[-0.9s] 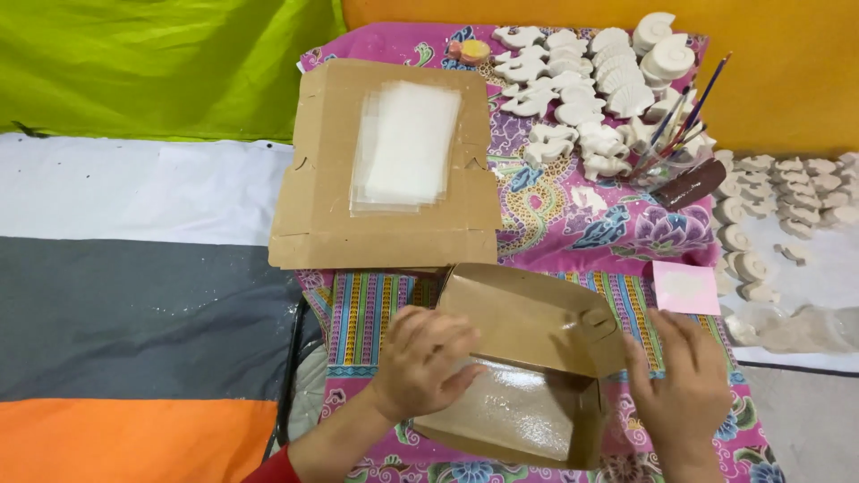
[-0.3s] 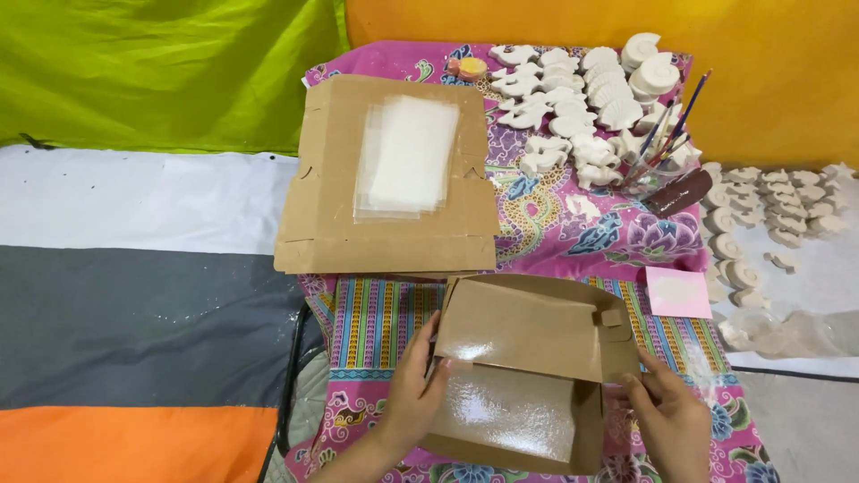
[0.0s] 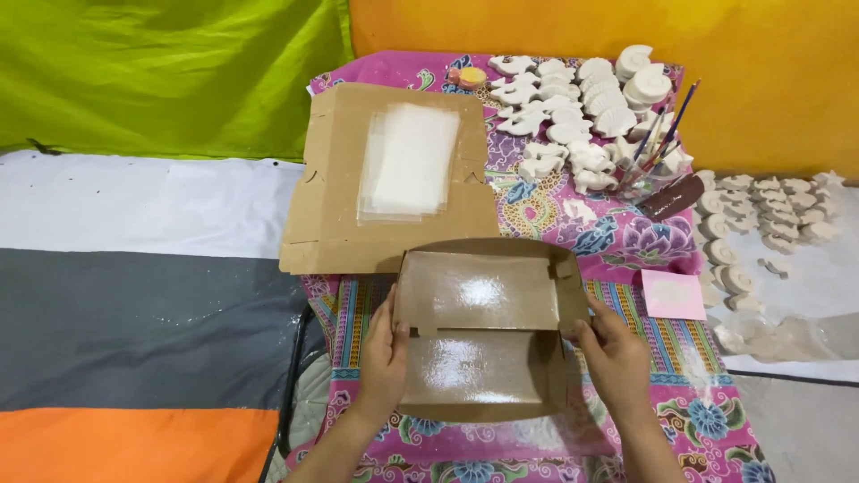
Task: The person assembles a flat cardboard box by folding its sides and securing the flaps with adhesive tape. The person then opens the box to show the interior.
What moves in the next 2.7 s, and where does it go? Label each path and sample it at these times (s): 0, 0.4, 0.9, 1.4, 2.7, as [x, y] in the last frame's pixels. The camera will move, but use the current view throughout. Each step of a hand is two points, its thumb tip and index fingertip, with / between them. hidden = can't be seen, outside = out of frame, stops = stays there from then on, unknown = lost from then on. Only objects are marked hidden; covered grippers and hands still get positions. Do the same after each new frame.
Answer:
left hand: [407, 322]/[395, 289] [407, 325]/[381, 289] [388, 341]/[360, 283] [385, 324]/[357, 282] [358, 318]/[320, 286]
right hand: [580, 325]/[590, 292] [584, 291]/[582, 279] [546, 176]/[536, 155] [546, 175]/[517, 160] [596, 81]/[615, 52]

